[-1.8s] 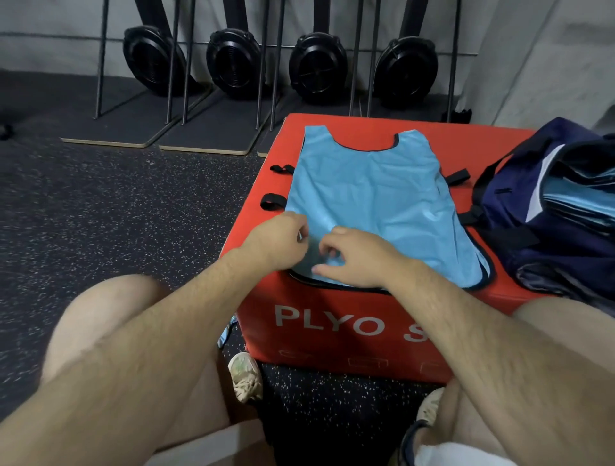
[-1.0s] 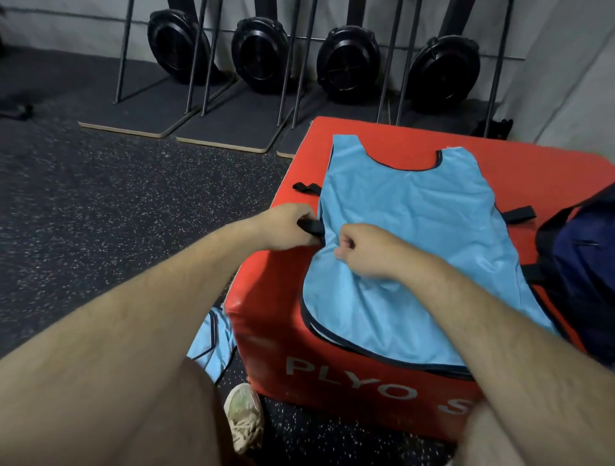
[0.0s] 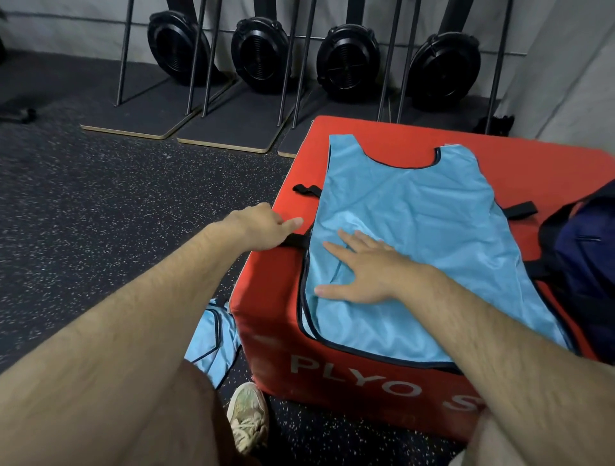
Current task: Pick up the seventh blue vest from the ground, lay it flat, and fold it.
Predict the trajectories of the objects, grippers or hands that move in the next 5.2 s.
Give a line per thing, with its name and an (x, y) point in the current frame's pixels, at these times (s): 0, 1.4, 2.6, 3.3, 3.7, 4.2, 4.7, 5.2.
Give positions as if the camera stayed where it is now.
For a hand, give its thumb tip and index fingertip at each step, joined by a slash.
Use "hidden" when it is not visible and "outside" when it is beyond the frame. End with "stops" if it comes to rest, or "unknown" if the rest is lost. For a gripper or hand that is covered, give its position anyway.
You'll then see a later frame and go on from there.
light blue sports vest with black trim: (418, 250) (406, 253) (400, 251) (400, 240) (404, 242) (408, 246) (427, 259) (425, 244)
left hand: (301, 223)/(271, 241) (366, 196)/(364, 196) (409, 220)/(401, 205) (497, 254)/(495, 228) (510, 275)/(505, 250) (488, 291)/(480, 259) (447, 331)/(436, 290) (433, 338)/(420, 315)
right hand: (317, 291)/(325, 240) (355, 215)/(362, 184) (491, 212)/(493, 197) (531, 233)/(511, 226) (559, 272)/(548, 274) (499, 297)/(499, 272) (452, 377)/(448, 326) (474, 341)/(470, 326)

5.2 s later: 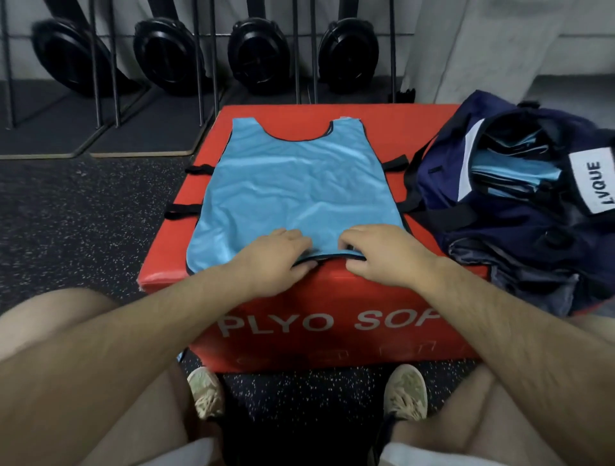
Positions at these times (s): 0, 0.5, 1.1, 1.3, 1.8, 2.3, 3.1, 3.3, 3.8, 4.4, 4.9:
light blue sports vest with black trim: (296, 190) (293, 185) (299, 177) (300, 177) (301, 169) (297, 206) (292, 207) (292, 209) (294, 207) (289, 192) (282, 76)
left hand: (316, 264)/(307, 251) (296, 249)/(304, 233) (227, 204)/(236, 198) (220, 195)/(223, 194) (197, 170)/(192, 169) (172, 154)/(183, 162) (223, 150)/(225, 156) (228, 149)/(228, 153) (226, 146)/(222, 146) (216, 130)/(221, 129) (175, 9)/(180, 1)
right hand: (348, 259)/(345, 249) (358, 229)/(345, 224) (395, 214)/(371, 198) (394, 203)/(376, 194) (410, 172)/(411, 178) (424, 160)/(419, 167) (364, 151)/(360, 153) (365, 149)/(367, 157) (362, 143)/(364, 143) (364, 130)/(358, 131) (383, 15)/(372, 9)

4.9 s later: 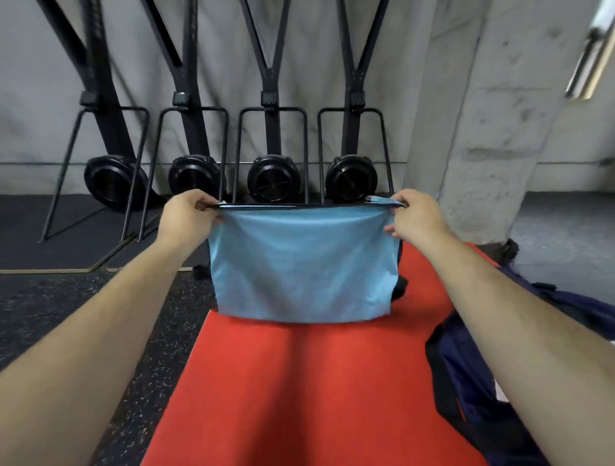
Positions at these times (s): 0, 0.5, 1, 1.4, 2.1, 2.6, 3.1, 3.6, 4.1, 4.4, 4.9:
light blue sports vest with black trim: (304, 261) (314, 345) (310, 360) (314, 377) (313, 379) (310, 381) (313, 382) (314, 380) (310, 392) (308, 401) (314, 390)
left hand: (214, 212)/(219, 206) (225, 400)/(233, 382) (225, 415)/(236, 398) (242, 423)/(238, 414) (212, 414)/(209, 403) (212, 395)/(213, 384) (214, 411)/(213, 398) (215, 414)/(208, 406) (212, 425)/(218, 400) (205, 414)/(204, 414) (235, 357)/(230, 330)
right hand: (394, 214)/(385, 210) (395, 395)/(390, 392) (385, 410)/(379, 396) (381, 418)/(393, 426) (242, 429)/(248, 433) (226, 408)/(234, 415) (244, 415)/(246, 403) (232, 451)/(239, 432) outside/(222, 448) outside (197, 448)/(227, 390)

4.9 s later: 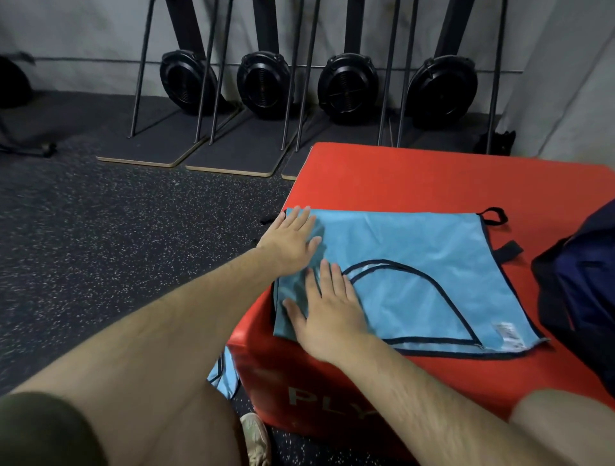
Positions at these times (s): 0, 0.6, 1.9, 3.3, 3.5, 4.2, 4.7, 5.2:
light blue sports vest with black trim: (399, 279) (397, 279) (368, 283) (404, 294) (396, 290) (381, 287) (381, 294) (382, 292)
left hand: (317, 238)/(311, 214) (300, 235)/(274, 227) (320, 201)/(321, 182) (450, 227)/(449, 228) (417, 241)/(407, 238) (382, 229)/(366, 210) (380, 230)/(362, 210) (384, 235)/(373, 216)
right hand: (289, 298)/(310, 263) (278, 323)/(277, 292) (307, 294)/(303, 268) (434, 335)/(443, 305) (427, 297)/(441, 273) (403, 243)/(410, 223) (408, 235)/(415, 219) (406, 240)/(414, 222)

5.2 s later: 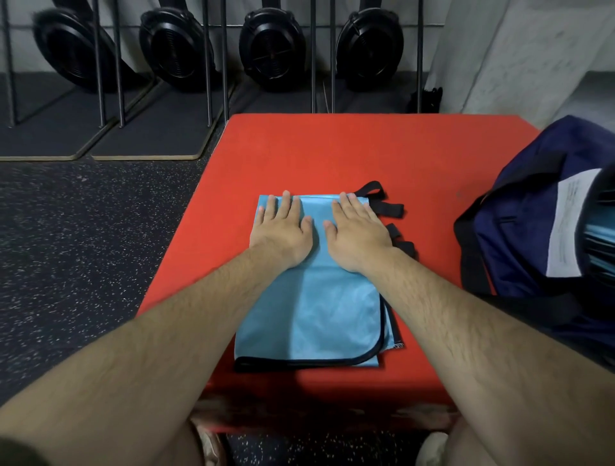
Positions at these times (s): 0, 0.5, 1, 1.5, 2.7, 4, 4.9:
light blue sports vest with black trim: (312, 279) (311, 274) (312, 273) (314, 277) (314, 254) (314, 252) (318, 278)
left hand: (306, 217)/(295, 196) (296, 249)/(290, 222) (295, 264)/(284, 233) (299, 325)/(287, 272) (301, 321)/(306, 301) (303, 276)/(286, 288) (286, 236)/(272, 241)
right hand: (329, 219)/(338, 197) (325, 253)/(328, 225) (336, 265)/(339, 234) (337, 316)/(333, 274) (342, 311)/(343, 299) (353, 304)/(349, 260) (361, 244)/(368, 248)

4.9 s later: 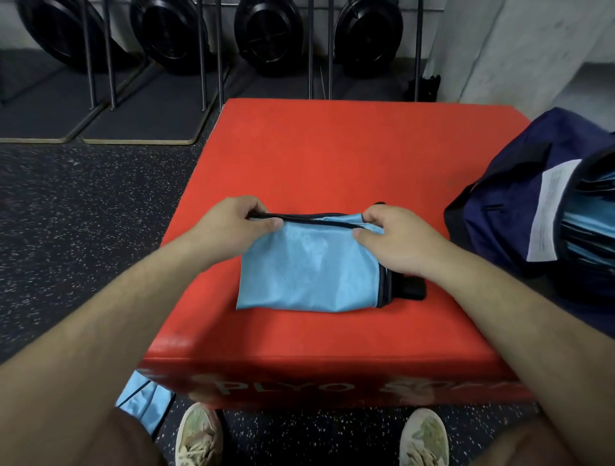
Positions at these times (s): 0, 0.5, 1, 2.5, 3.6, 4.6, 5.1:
light blue sports vest with black trim: (312, 261) (317, 254) (317, 256) (311, 248) (320, 231) (327, 246) (325, 244)
left hand: (282, 221)/(269, 225) (305, 227)/(297, 211) (316, 241)/(319, 217) (294, 240)/(285, 217) (294, 257)/(297, 246) (340, 243)/(329, 214) (334, 250)/(323, 207)
right hand: (354, 229)/(361, 233) (346, 215)/(349, 212) (326, 238)/(337, 214) (302, 265)/(312, 250) (345, 269)/(355, 257) (358, 223)/(350, 217) (338, 229)/(338, 200)

